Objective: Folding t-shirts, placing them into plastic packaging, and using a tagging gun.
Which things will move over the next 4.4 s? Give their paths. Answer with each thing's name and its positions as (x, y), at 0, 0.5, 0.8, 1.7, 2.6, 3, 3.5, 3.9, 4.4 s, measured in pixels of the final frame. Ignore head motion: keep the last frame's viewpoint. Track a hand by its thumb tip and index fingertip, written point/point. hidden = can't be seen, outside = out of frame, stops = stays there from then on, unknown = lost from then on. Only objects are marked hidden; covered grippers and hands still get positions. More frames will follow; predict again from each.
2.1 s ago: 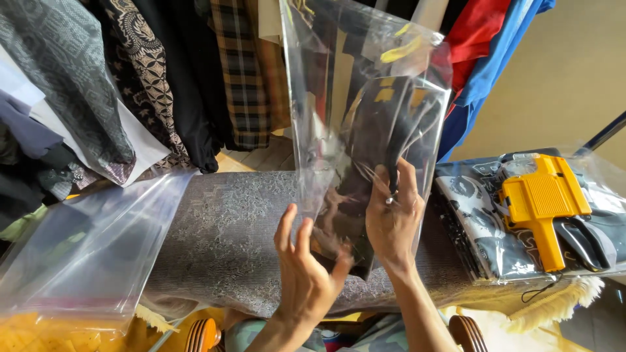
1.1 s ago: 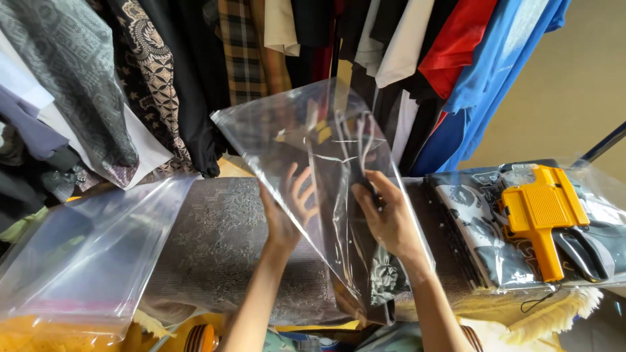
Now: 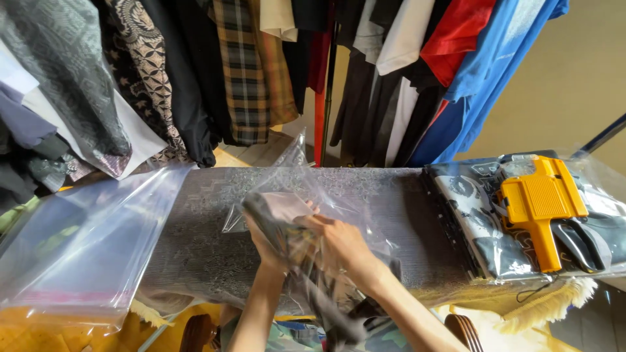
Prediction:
dark grey t-shirt with yellow print: (311, 256) (346, 241) (342, 246) (337, 250) (337, 232) (338, 234) (324, 254) (318, 261) (317, 246)
clear plastic bag: (308, 235) (338, 231) (329, 231) (330, 240) (334, 228) (335, 230) (318, 247) (303, 250) (301, 242)
left hand: (244, 211)/(283, 207) (265, 196)/(279, 210) (283, 209)/(274, 207) (258, 196)/(276, 200) (302, 267)/(275, 251) (292, 274)/(262, 242) (291, 176)/(289, 179) (350, 206)/(350, 203) (353, 211)/(346, 210)
right hand: (291, 245)/(293, 222) (358, 213)/(366, 182) (318, 229)/(320, 197) (282, 240)/(296, 197) (272, 235)/(273, 206) (284, 212)/(296, 183) (282, 226)/(294, 193) (287, 240)/(290, 202) (280, 240)/(289, 202)

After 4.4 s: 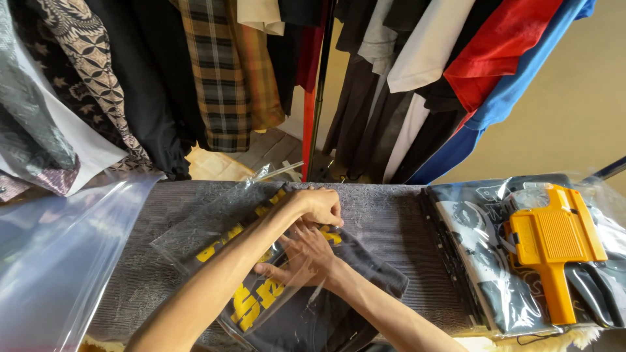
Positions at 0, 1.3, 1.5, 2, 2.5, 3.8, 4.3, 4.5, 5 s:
dark grey t-shirt with yellow print: (301, 276) (329, 255) (326, 256) (329, 251) (324, 255) (305, 242) (296, 237) stops
clear plastic bag: (284, 266) (326, 249) (323, 252) (327, 248) (323, 253) (305, 242) (296, 237) stops
left hand: (342, 226)/(334, 223) (314, 272)/(294, 234) (291, 286)/(268, 242) (290, 335)/(268, 343) (281, 323)/(268, 322) (261, 311)/(254, 315) (245, 307)/(237, 316) (247, 308)/(238, 314) (252, 307)/(241, 311)
right hand: (258, 272)/(269, 223) (304, 200)/(327, 172) (303, 199)/(329, 174) (271, 269)/(273, 222) (259, 264)/(267, 215) (255, 257)/(255, 225) (262, 264)/(259, 228) (311, 304)/(310, 284) (366, 253)/(374, 227)

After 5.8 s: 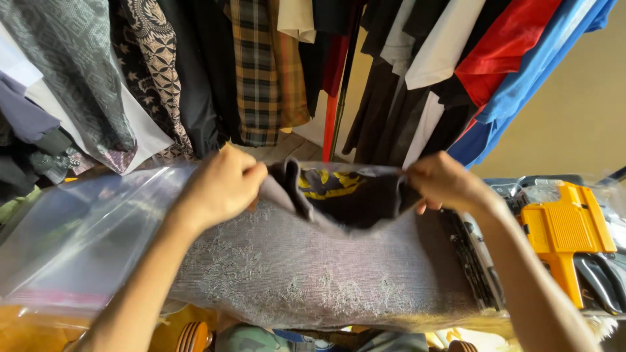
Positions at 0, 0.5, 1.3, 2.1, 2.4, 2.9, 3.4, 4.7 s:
dark grey t-shirt with yellow print: (337, 194) (338, 158) (325, 187) (325, 222) (322, 221) (320, 220) (317, 218) (314, 261)
clear plastic bag: (337, 198) (338, 163) (325, 189) (327, 226) (324, 224) (322, 224) (320, 224) (318, 264)
left hand: (263, 166)/(253, 191) (228, 83)/(220, 115) (255, 219)/(244, 236) (301, 292)/(292, 288) (299, 288)/(289, 293) (294, 294)/(286, 296) (292, 301)/(286, 305) (271, 266)/(247, 226)
right hand: (407, 177)/(401, 186) (477, 98)/(483, 106) (409, 183)/(411, 186) (323, 313)/(319, 276) (291, 293)/(277, 253) (299, 273)/(288, 239) (267, 289)/(261, 248) (281, 229)/(284, 198)

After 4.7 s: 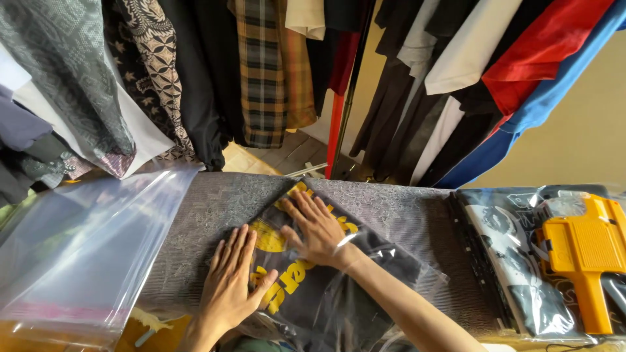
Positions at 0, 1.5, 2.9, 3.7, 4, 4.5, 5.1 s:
dark grey t-shirt with yellow print: (318, 266) (325, 239) (325, 240) (325, 239) (323, 237) (323, 237) (318, 234)
clear plastic bag: (323, 269) (329, 243) (327, 245) (326, 244) (324, 242) (324, 242) (321, 238)
left hand: (275, 272)/(250, 229) (277, 227)/(262, 187) (273, 237)/(256, 198) (292, 303)/(293, 289) (299, 306)/(300, 297) (308, 298)/(305, 292) (279, 265)/(274, 255)
right hand: (284, 232)/(287, 200) (313, 267)/(324, 223) (312, 304)/(298, 275) (295, 287)/(278, 255) (297, 297)/(269, 265) (298, 297)/(267, 261) (281, 288)/(265, 270)

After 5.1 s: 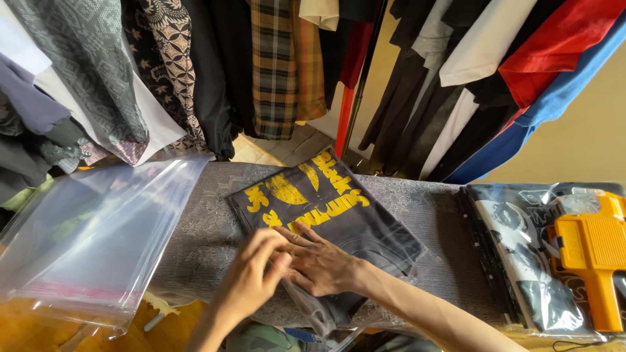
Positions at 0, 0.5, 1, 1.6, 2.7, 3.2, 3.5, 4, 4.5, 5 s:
dark grey t-shirt with yellow print: (328, 230) (337, 214) (339, 218) (338, 218) (332, 220) (331, 224) (326, 236) (330, 244) (323, 242) (327, 246)
clear plastic bag: (330, 235) (340, 222) (342, 226) (340, 225) (335, 227) (334, 229) (330, 241) stops
left hand: (288, 259)/(284, 249) (271, 200)/(261, 177) (272, 201)/(261, 177) (317, 309)/(296, 314) (302, 312)/(293, 322) (277, 205)/(267, 202) (285, 220)/(263, 186) (283, 228)/(255, 220) (306, 213)/(286, 176) (287, 196)/(284, 174)
right hand: (288, 283)/(273, 264) (288, 247)/(276, 217) (299, 290)/(286, 240) (308, 287)/(296, 252) (313, 307)/(290, 290) (345, 328)/(349, 301) (339, 231)/(345, 203) (359, 224)/(364, 193) (324, 247)/(345, 214) (334, 247)/(339, 209)

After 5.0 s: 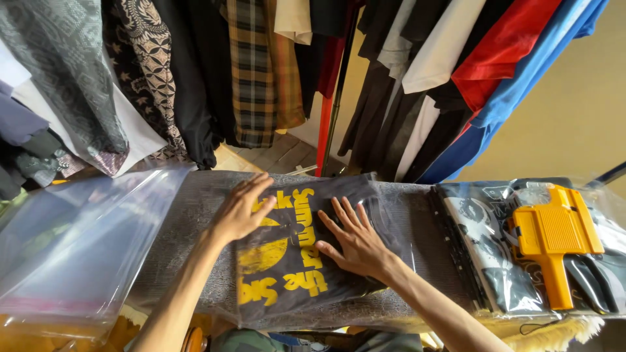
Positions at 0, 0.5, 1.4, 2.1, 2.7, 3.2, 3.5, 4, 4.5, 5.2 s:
dark grey t-shirt with yellow print: (313, 246) (313, 247) (316, 242) (367, 202) (322, 253) (327, 244) (325, 245) (333, 244) (336, 240) (336, 240)
clear plastic bag: (318, 245) (317, 244) (318, 237) (368, 187) (322, 251) (327, 241) (325, 242) (333, 241) stops
left hand: (271, 200)/(268, 179) (274, 225)/(260, 196) (299, 155)/(291, 167) (280, 93)/(279, 102) (286, 166)/(261, 153) (324, 282)/(307, 211) (331, 241)/(303, 204) (326, 198)/(298, 172) (314, 205)/(298, 177) (319, 272)/(311, 226)
right hand: (318, 246)/(322, 210) (356, 256)/(361, 222) (399, 193)/(405, 191) (482, 102)/(517, 82) (363, 178)/(380, 169) (334, 265)/(352, 216) (332, 237)/(350, 206) (342, 196)/(366, 173) (402, 213)/(424, 187) (535, 252)/(577, 258)

